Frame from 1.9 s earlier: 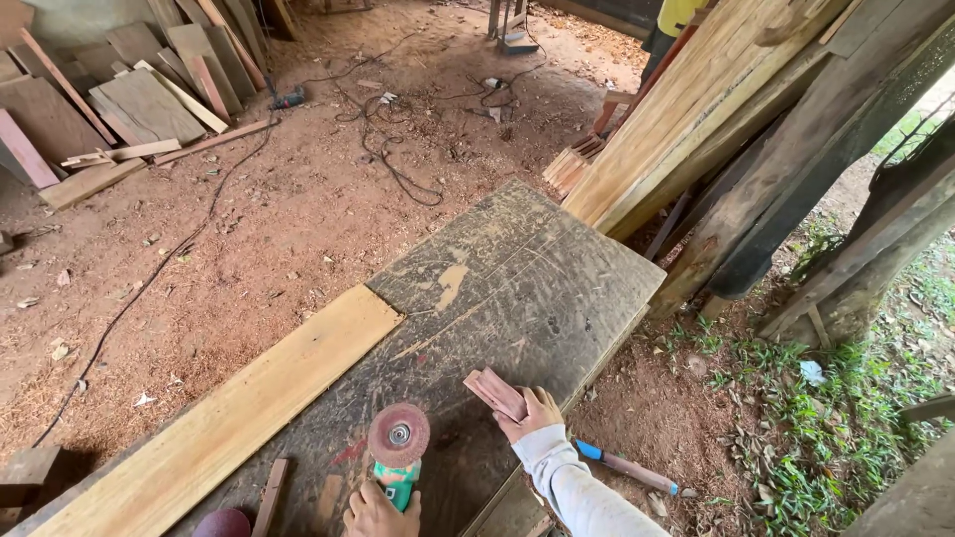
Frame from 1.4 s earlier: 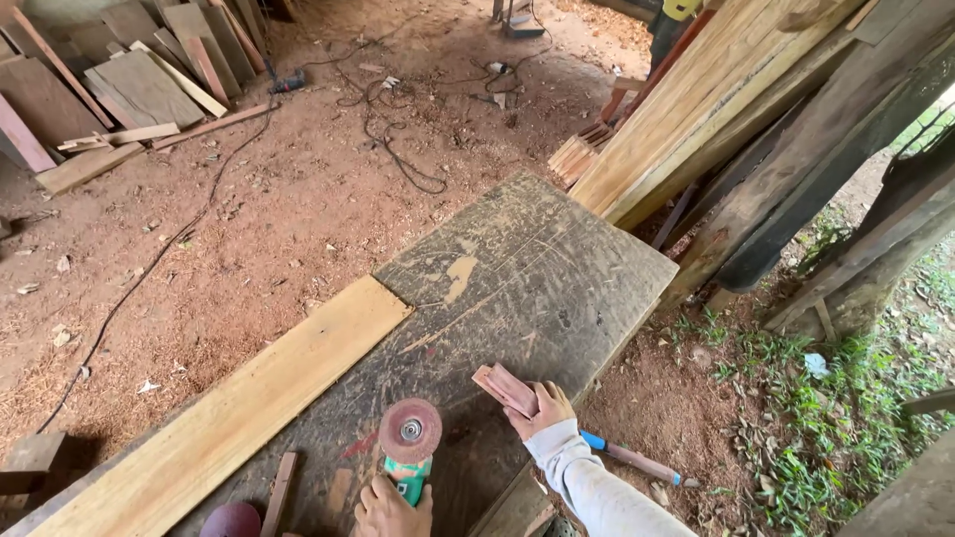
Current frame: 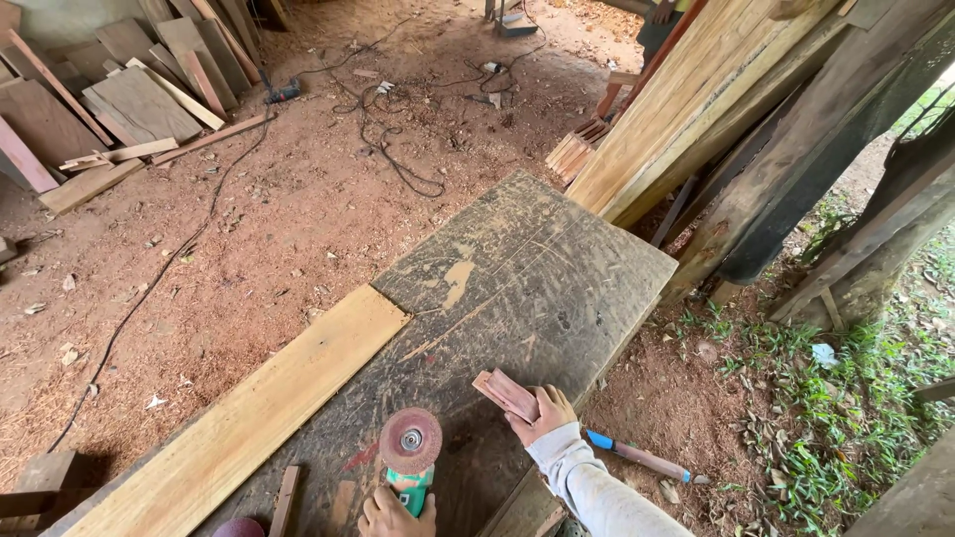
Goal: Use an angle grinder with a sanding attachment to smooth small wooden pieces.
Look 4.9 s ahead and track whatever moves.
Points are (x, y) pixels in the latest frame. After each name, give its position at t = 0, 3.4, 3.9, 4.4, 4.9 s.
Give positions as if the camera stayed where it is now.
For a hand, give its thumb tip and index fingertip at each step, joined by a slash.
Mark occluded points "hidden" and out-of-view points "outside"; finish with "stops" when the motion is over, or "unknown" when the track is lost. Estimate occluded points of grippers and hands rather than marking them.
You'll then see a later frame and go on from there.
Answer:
green angle grinder with sanding disc: (409, 474) (407, 466) (417, 455) stops
small notched reddish wooden piece: (510, 397) (506, 454) (508, 398) (512, 395) (513, 390)
left hand: (429, 500)/(394, 500) (431, 492)/(389, 488) (435, 478)/(397, 480) stops
right hand: (512, 414)/(529, 394) outside (506, 444)/(515, 385) (515, 415)/(527, 390) (517, 411)/(527, 388)

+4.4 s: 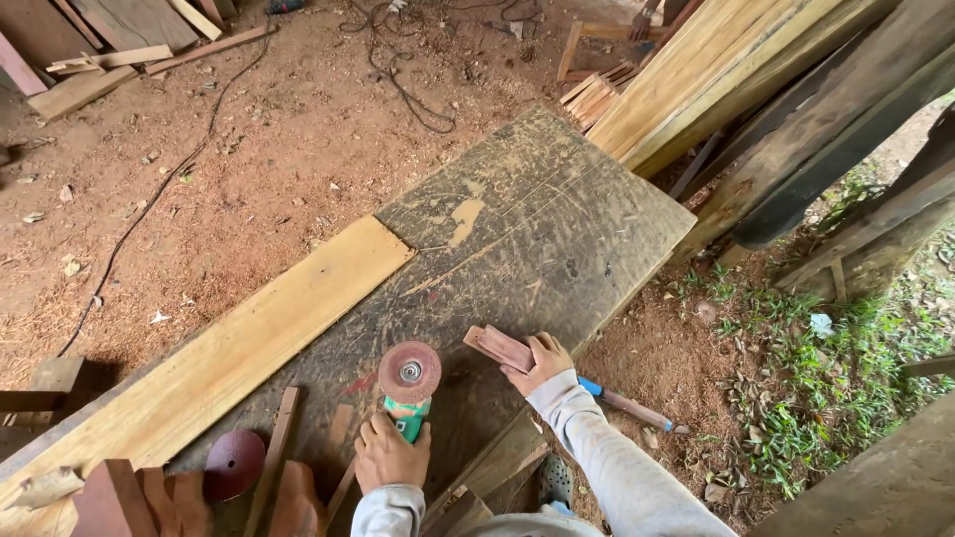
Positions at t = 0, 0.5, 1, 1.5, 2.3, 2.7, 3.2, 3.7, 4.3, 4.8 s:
green angle grinder with sanding disc: (407, 406) (407, 406) (407, 406) (406, 406) (411, 405) (413, 379) (382, 422) (381, 410) (358, 425) (355, 428)
small notched reddish wooden piece: (504, 351) (506, 346) (506, 346) (506, 345) (509, 342) (512, 323) (537, 365) stops
left hand: (424, 428)/(387, 428) (425, 426)/(388, 428) (426, 426)/(388, 427) (425, 427)/(389, 427) (428, 427)/(392, 422) (427, 411)/(383, 390) (401, 430)/(403, 416) (431, 410)/(406, 394) (386, 426)/(369, 415) (384, 432)/(364, 422)
right hand: (507, 369)/(521, 344) (509, 365)/(522, 343) (509, 365)/(522, 343) (509, 364)/(522, 343) (513, 364)/(525, 340) (521, 340)/(508, 316) (450, 459)/(465, 454) (425, 514)/(414, 471) (458, 488)/(440, 459) (452, 485)/(434, 463)

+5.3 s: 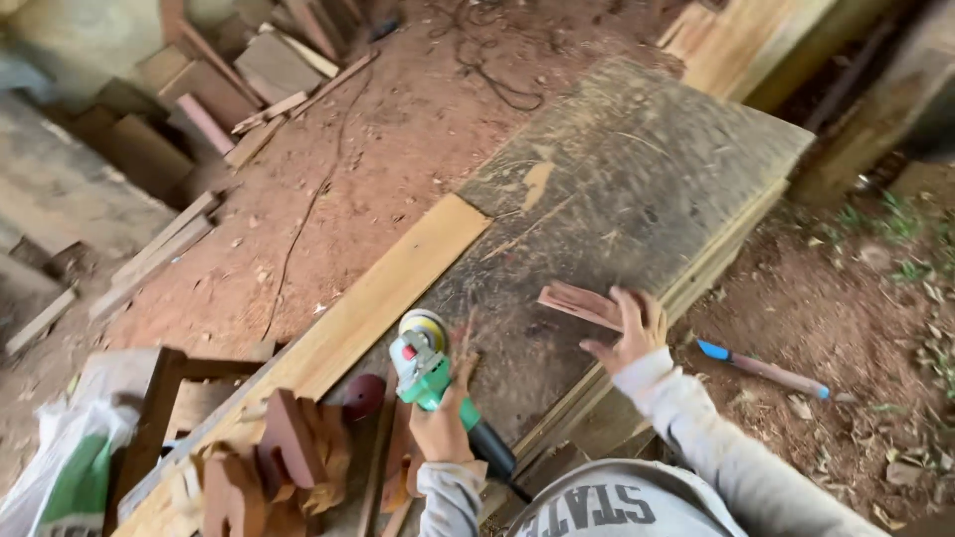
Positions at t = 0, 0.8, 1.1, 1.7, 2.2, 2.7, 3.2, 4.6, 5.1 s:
green angle grinder with sanding disc: (431, 388) (512, 391) (539, 390) (533, 385) (552, 383) (552, 382) (561, 388) (561, 399) (552, 404)
small notched reddish wooden piece: (588, 307) (620, 340) (625, 345) (625, 352) (631, 357) (633, 355) (635, 358) (631, 315) (624, 312)
left hand: (461, 375)/(450, 367) (542, 402)/(529, 391) (567, 408)/(543, 389) (561, 402)/(549, 391) (575, 405)/(563, 396) (579, 403)/(553, 386) (584, 408)/(551, 386) (588, 430)/(565, 400) (582, 433)/(561, 402)
right hand: (578, 346)/(599, 296) (628, 376)/(616, 346) (626, 382)/(618, 352) (619, 393)/(619, 358) (620, 392)/(620, 357) (621, 392)/(621, 358) (622, 394)/(620, 357) (609, 355)/(624, 307) (603, 342)/(615, 296)

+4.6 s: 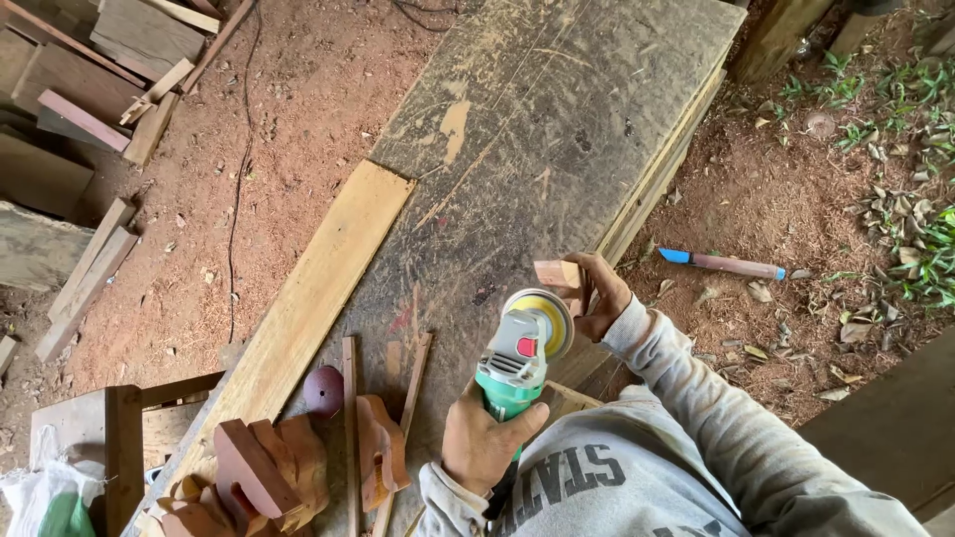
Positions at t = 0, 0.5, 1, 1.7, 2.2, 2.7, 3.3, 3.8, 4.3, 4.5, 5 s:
green angle grinder with sanding disc: (512, 382) (503, 389) (488, 383) (499, 386) (505, 387) (505, 384) (458, 389) (511, 356) (521, 342) (523, 342) (482, 348)
small notched reddish wooden piece: (564, 283) (556, 284) (550, 285) (550, 290) (547, 293) (549, 291) (568, 273) (555, 288) stops
left hand: (542, 411)/(517, 380) (537, 416)/(514, 382) (525, 407)/(508, 386) (528, 414)/(523, 393) (531, 418)/(523, 399) (536, 416)/(523, 393) (486, 403)/(477, 394) (546, 381)/(511, 374) (557, 368)/(519, 361) (553, 366)/(519, 360) (521, 360)/(492, 364)
right hand: (561, 313)/(566, 261) (551, 302)/(553, 254) (543, 295)/(545, 254) (556, 282)/(538, 266) (549, 297)/(537, 271) (553, 292)/(544, 267) (595, 307)/(584, 256) (577, 320)/(571, 271) (587, 302)/(572, 273) (595, 312)/(581, 284) (573, 341)/(573, 290)

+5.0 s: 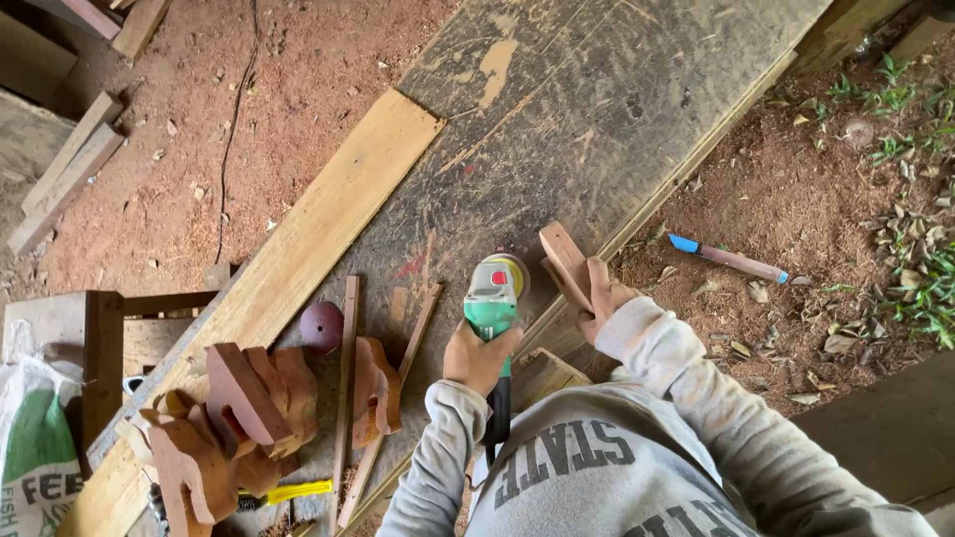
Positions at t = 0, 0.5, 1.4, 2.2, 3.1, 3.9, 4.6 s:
green angle grinder with sanding disc: (491, 313) (522, 302) (469, 293) (503, 313) (511, 317) (448, 388) (526, 341)
small notched reddish wooden piece: (569, 267) (560, 269) (581, 262) (556, 274) (560, 265) (599, 305) (598, 301)
left hand: (532, 331)/(497, 330) (561, 323)/(514, 323) (516, 305)/(490, 312) (523, 342)/(491, 333) (522, 352)/(488, 335) (474, 411)/(458, 400) (545, 377)/(507, 364)
right hand: (581, 319)/(589, 268) (574, 323)/(588, 278) (585, 312)/(607, 278) (564, 235)/(545, 247) (567, 234)/(553, 244) (589, 287)/(602, 276) (599, 308)/(606, 287)

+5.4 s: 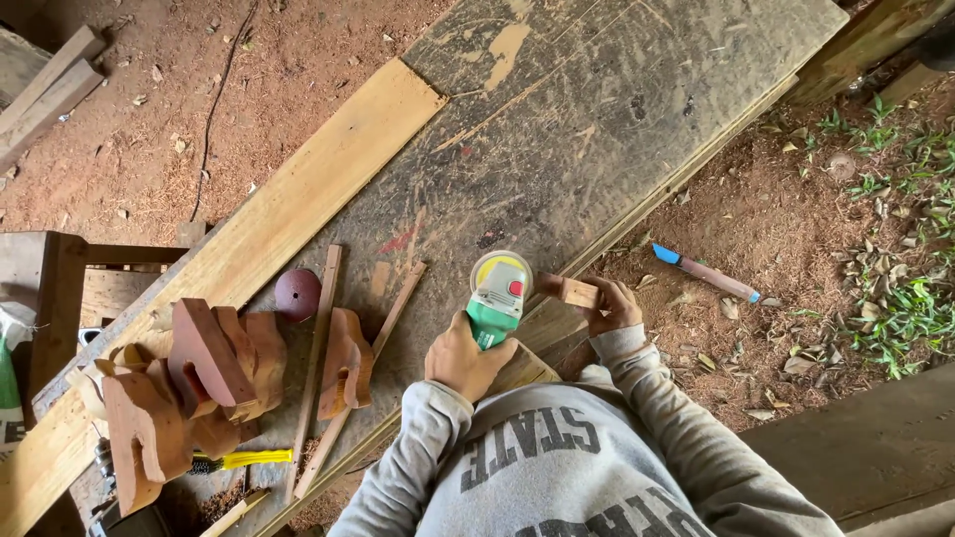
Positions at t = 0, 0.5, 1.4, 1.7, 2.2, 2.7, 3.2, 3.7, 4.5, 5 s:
green angle grinder with sanding disc: (494, 312) (522, 312) (501, 312) (511, 314) (522, 315) (490, 311) (495, 306) (455, 327) (522, 297) (546, 298)
small notched reddish wooden piece: (573, 292) (577, 295) (576, 295) (575, 297) (574, 299) (572, 297) (576, 296) (589, 280) (589, 291) (594, 294)
left hand: (514, 344)/(477, 334) (535, 349)/(500, 335) (532, 340)/(498, 330) (532, 346)/(496, 335) (536, 350)/(499, 337) (522, 338)/(485, 332) (531, 336)/(501, 324) (477, 348)/(469, 342) (537, 330)/(499, 317) (554, 333)/(518, 317)
right hand: (572, 304)/(584, 279) (572, 304)/(583, 281) (568, 307)/(584, 285) (569, 307)/(584, 285) (569, 309)/(583, 286) (565, 308)/(581, 286) (564, 310)/(582, 282) (567, 325)/(608, 284) (580, 306)/(596, 281) (580, 304)/(592, 280)

